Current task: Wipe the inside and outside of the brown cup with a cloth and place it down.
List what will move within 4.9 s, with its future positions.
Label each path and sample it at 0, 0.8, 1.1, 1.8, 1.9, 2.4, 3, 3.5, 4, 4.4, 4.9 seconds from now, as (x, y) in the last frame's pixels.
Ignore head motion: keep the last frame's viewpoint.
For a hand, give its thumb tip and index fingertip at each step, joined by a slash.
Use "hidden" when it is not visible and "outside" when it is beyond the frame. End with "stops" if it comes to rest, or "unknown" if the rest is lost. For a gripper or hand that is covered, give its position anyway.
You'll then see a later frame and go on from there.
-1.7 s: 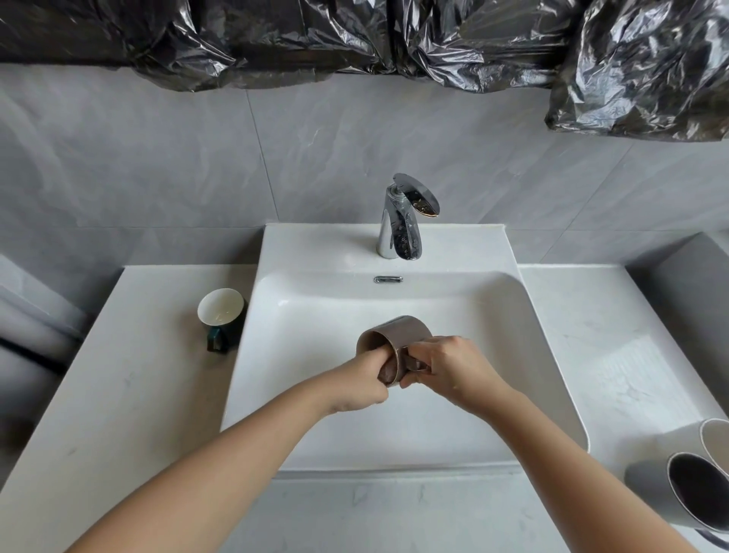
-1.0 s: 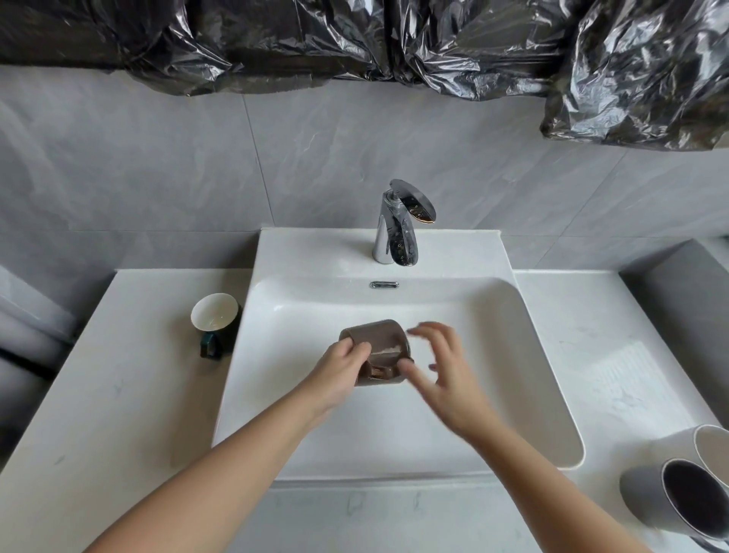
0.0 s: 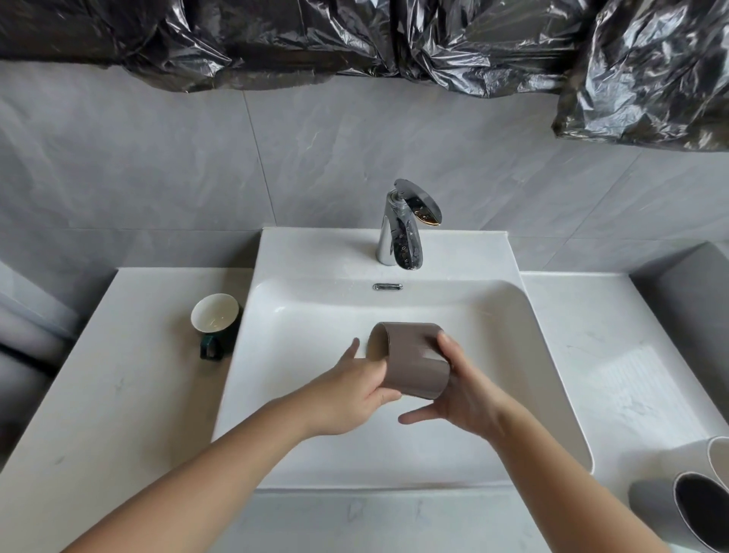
left hand: (399, 386)/(407, 368) (401, 374)/(410, 363) (409, 382)/(417, 358) (414, 377)/(427, 354) (412, 384)/(425, 362) (405, 385)/(421, 369) (406, 366)/(416, 356) (416, 373)/(425, 348) (417, 375)/(426, 344) (404, 365)/(416, 336) (403, 362)/(417, 344)
right hand: (430, 336)/(392, 342) (430, 333)/(401, 329) (417, 326)/(396, 330) (429, 324)/(399, 327) (428, 330)/(405, 324) (427, 328)/(396, 345) (431, 322)/(394, 333) (424, 341)/(415, 319) (424, 337)/(404, 332) (439, 311)/(398, 325) (434, 328)/(401, 327)

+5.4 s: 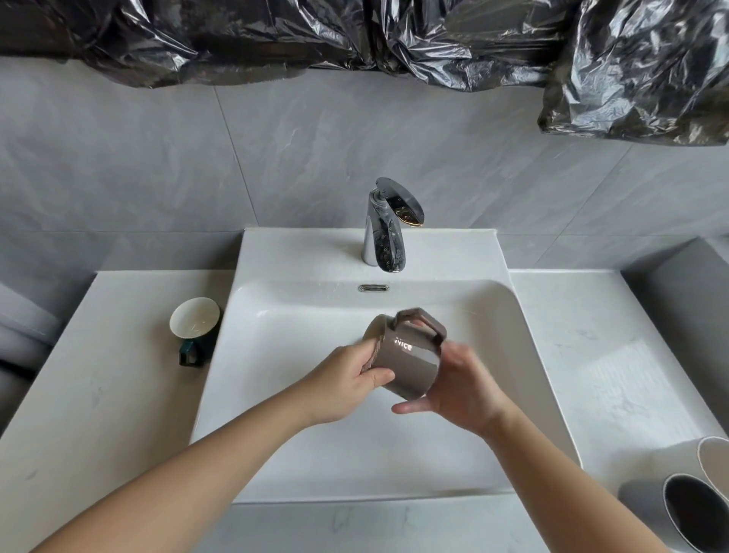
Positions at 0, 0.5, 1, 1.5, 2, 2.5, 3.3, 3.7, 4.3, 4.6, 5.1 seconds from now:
brown mug: (404, 357) (405, 366) (409, 354) (405, 351) (406, 364) (413, 364) (426, 342) (401, 367) (384, 354) (380, 354) (375, 382)
gray cloth: hidden (376, 362) (357, 357) (356, 335) (381, 328) (404, 316) (393, 343) (355, 385) (345, 353) (345, 333) (343, 350)
left hand: (390, 369)/(399, 355) (380, 389)/(413, 359) (363, 342)/(380, 340) (370, 342)/(363, 338) (381, 333)/(389, 313) (397, 347)/(401, 309) (385, 356)/(395, 320) (375, 321)/(394, 344) (365, 338)/(372, 318) (360, 336)/(371, 315) (368, 344)/(378, 350)
right hand: (431, 341)/(396, 329) (412, 347)/(398, 339) (408, 366)/(420, 316) (414, 334)/(390, 330) (414, 342)/(391, 344) (410, 343)/(396, 341) (427, 332)/(408, 323) (398, 376)/(419, 318) (395, 353)/(374, 357) (388, 356)/(377, 354) (388, 384)/(379, 359)

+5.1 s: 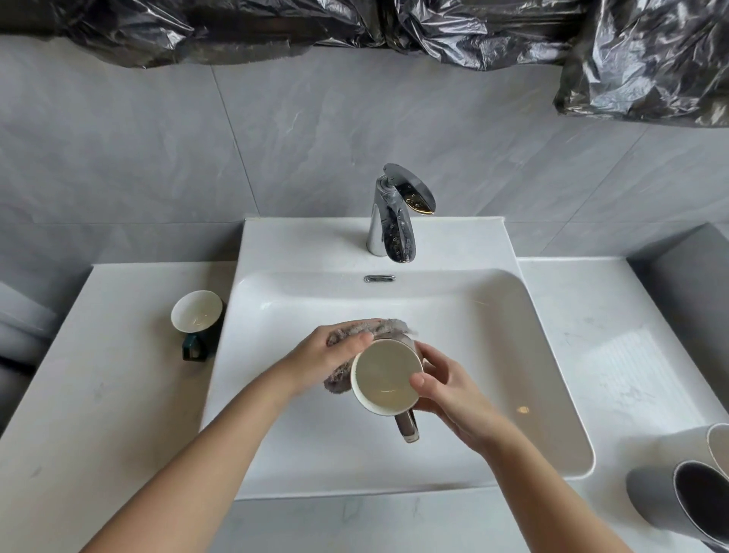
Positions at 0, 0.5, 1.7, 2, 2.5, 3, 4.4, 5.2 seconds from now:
brown mug: (387, 375) (371, 333) (389, 353) (385, 356) (376, 364) (388, 343) (382, 368) (389, 349)
gray cloth: (354, 343) (346, 362) (351, 333) (352, 334) (335, 373) (350, 345) (341, 340) (349, 372)
left hand: (380, 337)/(390, 342) (369, 337)/(363, 321) (357, 335)/(369, 318) (361, 333)/(371, 314) (361, 355)/(369, 339) (368, 340)/(367, 320) (365, 335)/(363, 343) (343, 329)/(350, 323)
right hand: (401, 378)/(389, 351) (417, 354)/(408, 336) (401, 355)/(388, 349) (403, 352)/(386, 347) (390, 343)/(387, 326) (404, 350)/(384, 330) (399, 373)/(378, 350) (406, 355)/(386, 326)

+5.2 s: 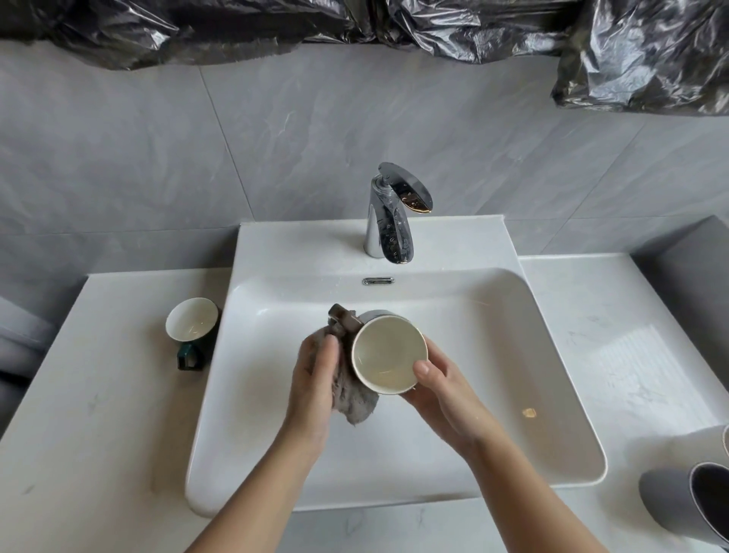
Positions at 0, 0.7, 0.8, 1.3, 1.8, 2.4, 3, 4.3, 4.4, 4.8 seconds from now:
brown mug: (388, 353) (387, 363) (387, 368) (383, 367) (374, 377) (388, 362) (399, 361) (394, 371) (393, 367) (408, 353)
gray cloth: (347, 379) (342, 343) (339, 355) (323, 346) (330, 360) (345, 380) (377, 312) (339, 388) (342, 388) (382, 318)
left hand: (340, 334)/(348, 327) (355, 316)/(340, 341) (351, 319)/(335, 349) (321, 312)/(349, 324) (354, 321)/(359, 321) (328, 310)/(367, 333) (358, 332)/(372, 309) (354, 309)/(361, 345) (350, 309)/(361, 343) (373, 333)/(378, 308)
right hand: (406, 360)/(385, 330) (404, 365)/(380, 345) (409, 370)/(381, 348) (410, 365)/(369, 356) (395, 369)/(386, 321) (392, 380)/(390, 329) (393, 362)/(391, 342) (401, 380)/(388, 351) (400, 381)/(394, 343) (411, 362)/(412, 335)

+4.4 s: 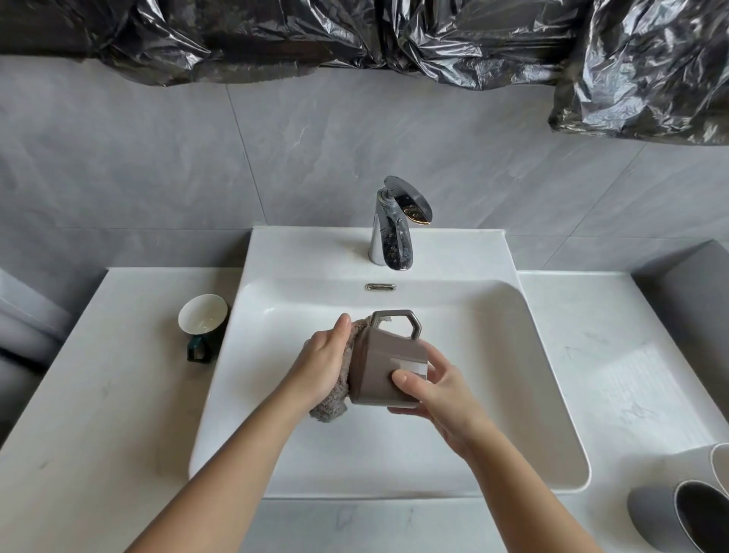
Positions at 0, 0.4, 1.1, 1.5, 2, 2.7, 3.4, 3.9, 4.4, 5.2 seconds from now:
brown mug: (388, 367) (404, 355) (409, 351) (401, 352) (396, 356) (348, 367) (292, 398) (278, 393) (160, 333) (156, 323)
gray cloth: (338, 382) (379, 318) (365, 369) (380, 317) (349, 397) (211, 392) (156, 456) (155, 467) stops
left hand: (350, 310)/(360, 344) (371, 334)/(377, 311) (365, 319)/(356, 355) (359, 326)/(369, 317) (341, 329)/(348, 358) (168, 359)/(199, 365) (202, 431)/(207, 406) (240, 394)/(229, 396) (88, 357)/(101, 386) (135, 346)/(137, 360)
right hand: (393, 379)/(391, 345) (406, 362)/(409, 338) (397, 380)/(426, 333) (419, 341)/(394, 338) (395, 391)/(418, 328) (344, 408)/(353, 335) (286, 429)/(280, 358) (274, 424)/(255, 352) (209, 381)/(252, 324) (218, 380)/(236, 349)

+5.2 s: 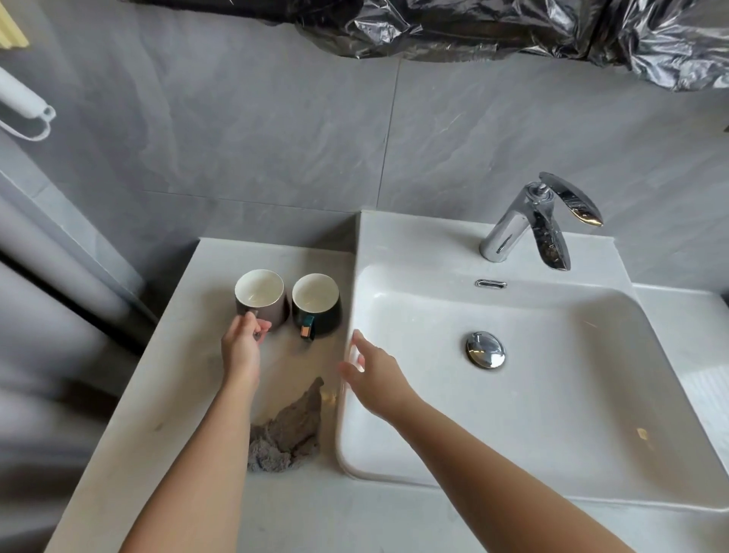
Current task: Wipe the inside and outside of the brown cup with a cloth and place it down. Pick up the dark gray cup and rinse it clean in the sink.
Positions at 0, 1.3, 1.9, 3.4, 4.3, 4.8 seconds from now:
dark gray mug: outside outside outside (709, 471) (703, 437) (694, 438)
left hand: (248, 319)/(255, 333) (523, 443)/(520, 444) (613, 455)/(608, 478) (594, 462)/(603, 482) (608, 469)/(600, 486) (598, 468)/(599, 484)
right hand: (345, 361)/(353, 332) (589, 440)/(577, 419) outside outside outside outside/(728, 473)

